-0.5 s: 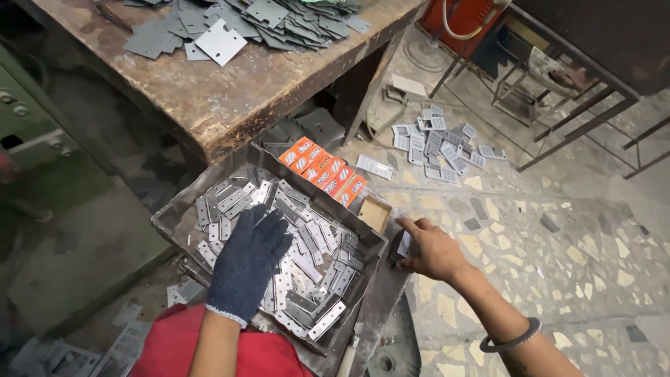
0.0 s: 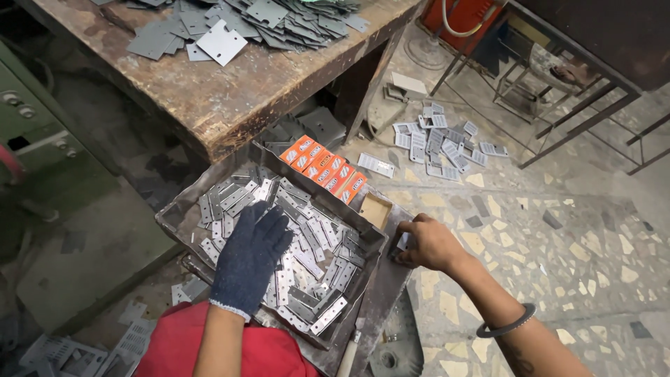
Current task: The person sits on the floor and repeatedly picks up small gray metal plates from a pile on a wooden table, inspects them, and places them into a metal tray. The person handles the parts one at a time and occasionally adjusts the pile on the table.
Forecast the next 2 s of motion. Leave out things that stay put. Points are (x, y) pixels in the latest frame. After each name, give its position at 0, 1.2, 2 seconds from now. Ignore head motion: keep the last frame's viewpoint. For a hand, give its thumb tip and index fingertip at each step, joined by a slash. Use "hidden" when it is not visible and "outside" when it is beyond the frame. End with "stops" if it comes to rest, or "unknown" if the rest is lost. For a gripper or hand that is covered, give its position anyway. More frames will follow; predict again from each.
light gray square metal plate: (221, 42) (192, 5) (237, 36)
left hand: (244, 215)/(265, 209) (179, 31)/(169, 26) (240, 58)/(213, 37)
right hand: (401, 261)/(398, 237) (298, 182)/(305, 147) (300, 184)/(309, 149)

